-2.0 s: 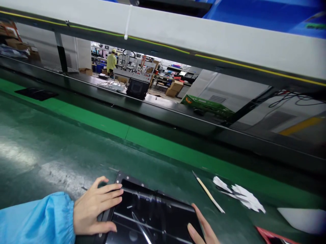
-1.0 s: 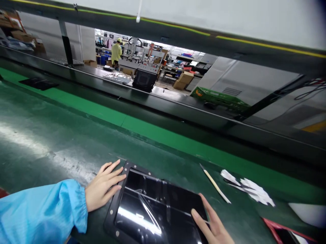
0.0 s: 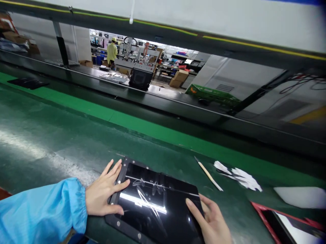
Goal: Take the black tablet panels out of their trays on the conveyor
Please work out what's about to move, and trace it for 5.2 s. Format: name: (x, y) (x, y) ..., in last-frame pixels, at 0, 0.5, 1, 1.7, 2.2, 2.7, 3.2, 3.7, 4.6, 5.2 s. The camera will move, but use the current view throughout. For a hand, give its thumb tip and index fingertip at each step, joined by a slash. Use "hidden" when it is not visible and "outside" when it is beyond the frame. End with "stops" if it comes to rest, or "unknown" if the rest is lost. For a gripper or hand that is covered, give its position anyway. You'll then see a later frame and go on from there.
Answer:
black tablet panel: (159, 205) (155, 205) (152, 204) (150, 205) (151, 204) (156, 205) (153, 205) (159, 206) (173, 168) (171, 169)
left hand: (122, 211)/(132, 180) (122, 202)/(133, 182) (132, 185)/(134, 163) unknown
right hand: (189, 197)/(194, 192) (201, 205)/(191, 197) (204, 207)/(188, 187) outside/(204, 217) outside/(201, 207) (199, 225)/(194, 204) (174, 185)/(161, 169) (188, 184)/(182, 169) (213, 168)/(207, 168) (206, 169)/(200, 164)

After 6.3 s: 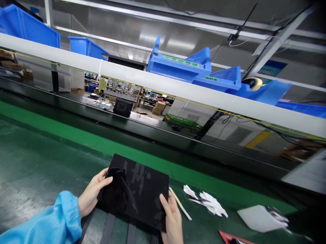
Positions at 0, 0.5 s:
left hand: (114, 177)/(115, 167) (114, 186)/(114, 168)

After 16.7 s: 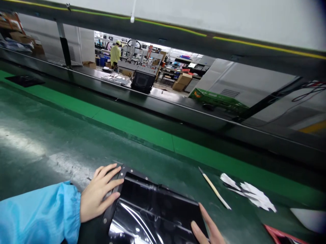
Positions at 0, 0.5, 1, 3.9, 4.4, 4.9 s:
black tablet panel: (155, 216) (156, 225) (158, 226) (146, 221) (142, 220) (147, 226)
left hand: (116, 191)/(125, 179) (112, 196)/(128, 188) unknown

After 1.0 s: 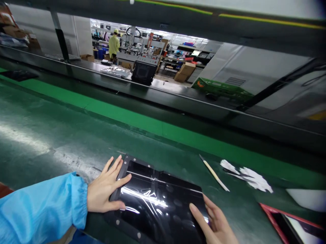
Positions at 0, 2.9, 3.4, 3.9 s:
black tablet panel: (160, 205) (150, 202) (146, 202) (150, 207)
right hand: (194, 200)/(199, 192) (196, 199)/(199, 189) outside/(203, 208) (203, 234)/(200, 210)

